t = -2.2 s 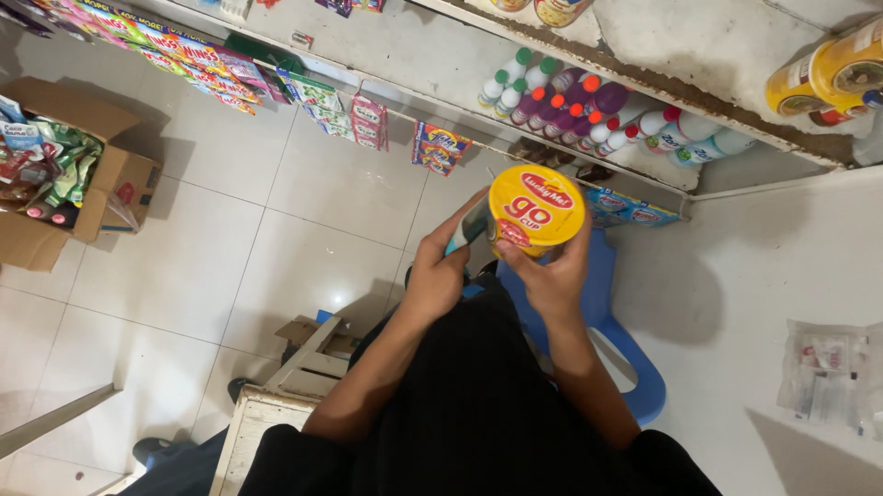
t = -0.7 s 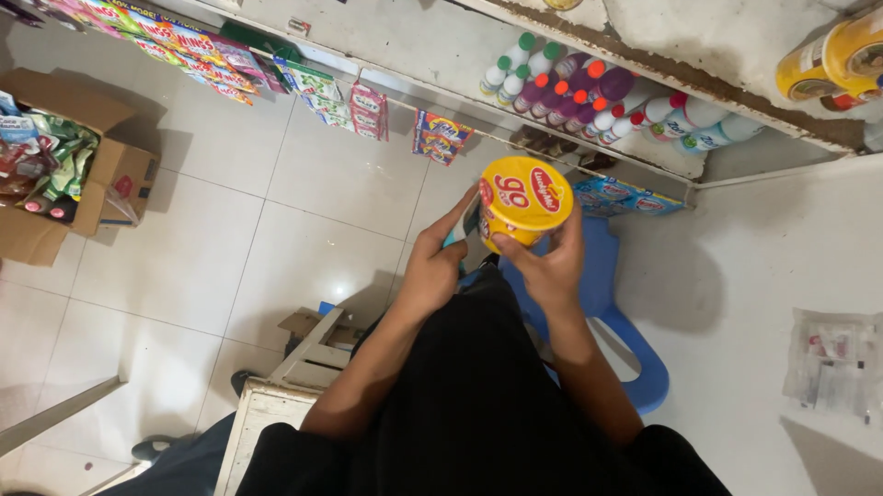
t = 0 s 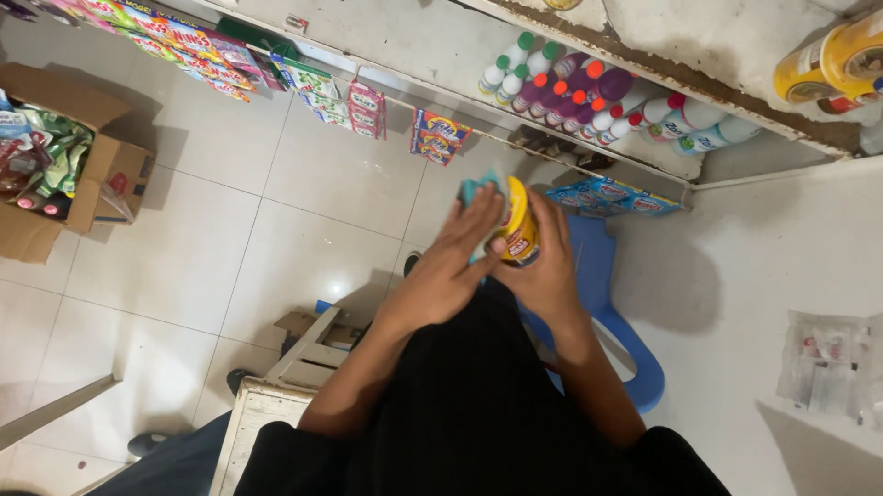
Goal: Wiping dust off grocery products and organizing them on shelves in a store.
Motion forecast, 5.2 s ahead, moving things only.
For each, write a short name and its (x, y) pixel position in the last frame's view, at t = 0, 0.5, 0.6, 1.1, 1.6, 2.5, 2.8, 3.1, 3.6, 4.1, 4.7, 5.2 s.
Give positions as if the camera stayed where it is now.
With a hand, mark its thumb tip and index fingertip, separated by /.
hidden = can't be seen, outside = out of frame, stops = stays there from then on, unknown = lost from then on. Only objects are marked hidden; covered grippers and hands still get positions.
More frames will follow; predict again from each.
yellow Lucky Me noodle cup: (517, 225) (514, 218) (519, 224) (516, 219) (506, 184) (526, 176) (519, 182) (528, 165) (534, 185) (525, 214) (529, 192) (494, 214)
teal and grey wiping cloth: (480, 196) (477, 181) (494, 181) (493, 166) (460, 142) (493, 157) (482, 148) (491, 185) (476, 217) (466, 241) (463, 246) (432, 205)
left hand: (505, 244)/(502, 194) (497, 232)/(497, 186) (502, 239)/(507, 190) (507, 224)/(506, 171) (498, 190)/(483, 146) (524, 192)/(512, 148) (531, 190)/(503, 145) (487, 169)/(498, 157) (449, 156)/(493, 166) (441, 183)/(489, 187) (438, 199)/(480, 202) (449, 182)/(468, 156)
right hand: (473, 254)/(522, 188) (475, 248)/(519, 183) (479, 245)/(520, 183) (477, 241)/(512, 172) (484, 226)/(503, 147) (504, 220)/(519, 141) (492, 222)/(508, 146) (515, 210)/(556, 132) (511, 231)/(581, 158) (493, 250)/(574, 196) (496, 232)/(561, 183) (474, 259)/(501, 208)

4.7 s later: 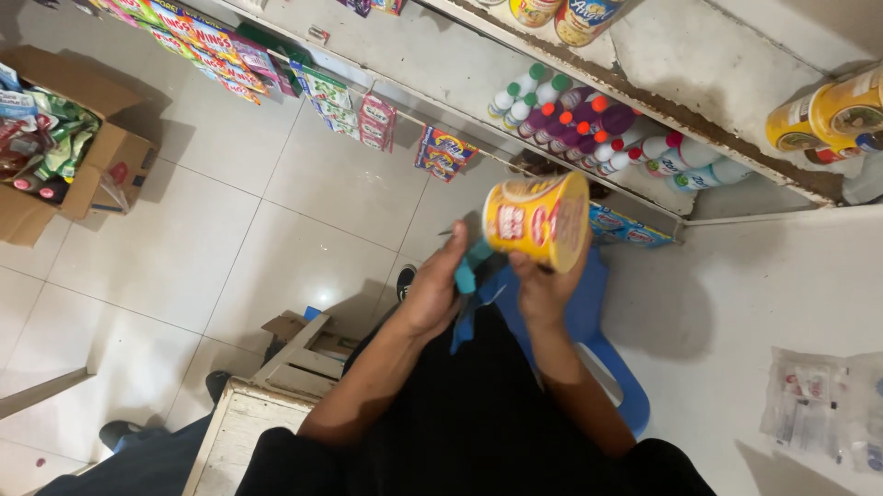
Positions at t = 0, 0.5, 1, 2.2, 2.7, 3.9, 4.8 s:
yellow Lucky Me noodle cup: (537, 220) (501, 239) (512, 234) (519, 232) (517, 225) (509, 231) (514, 222)
teal and grey wiping cloth: (472, 270) (448, 232) (462, 230) (454, 224) (462, 247) (454, 245) (466, 248)
left hand: (451, 224)/(490, 228) (467, 213)/(483, 186) (475, 226)/(484, 192) (461, 226)/(472, 190) (470, 236)/(481, 196) (451, 222)/(470, 192) (468, 232)/(479, 198)
right hand: (503, 257)/(568, 213) (480, 282)/(508, 233) (491, 274)/(522, 229) (497, 272)/(532, 228) (491, 264)/(525, 223) (479, 273)/(520, 224) (483, 264)/(525, 218)

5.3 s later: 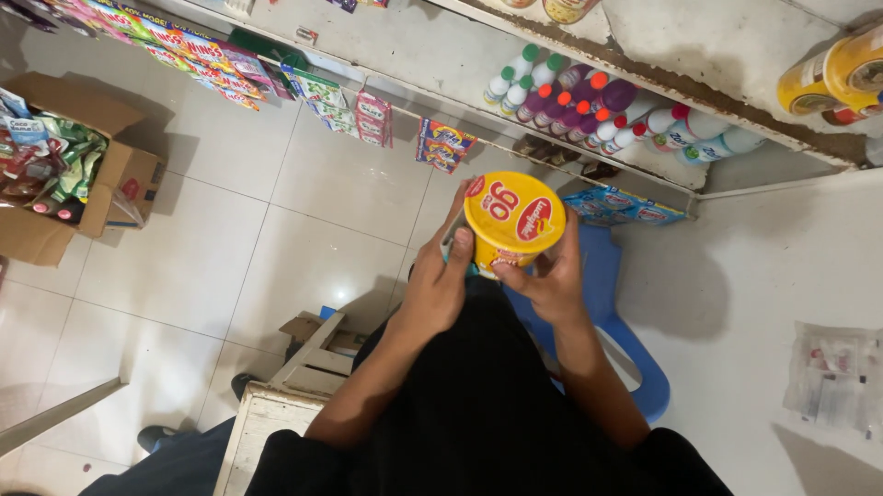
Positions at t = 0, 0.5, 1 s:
right hand: (487, 274)/(537, 206) (479, 256)/(539, 200) (473, 253)/(541, 198)

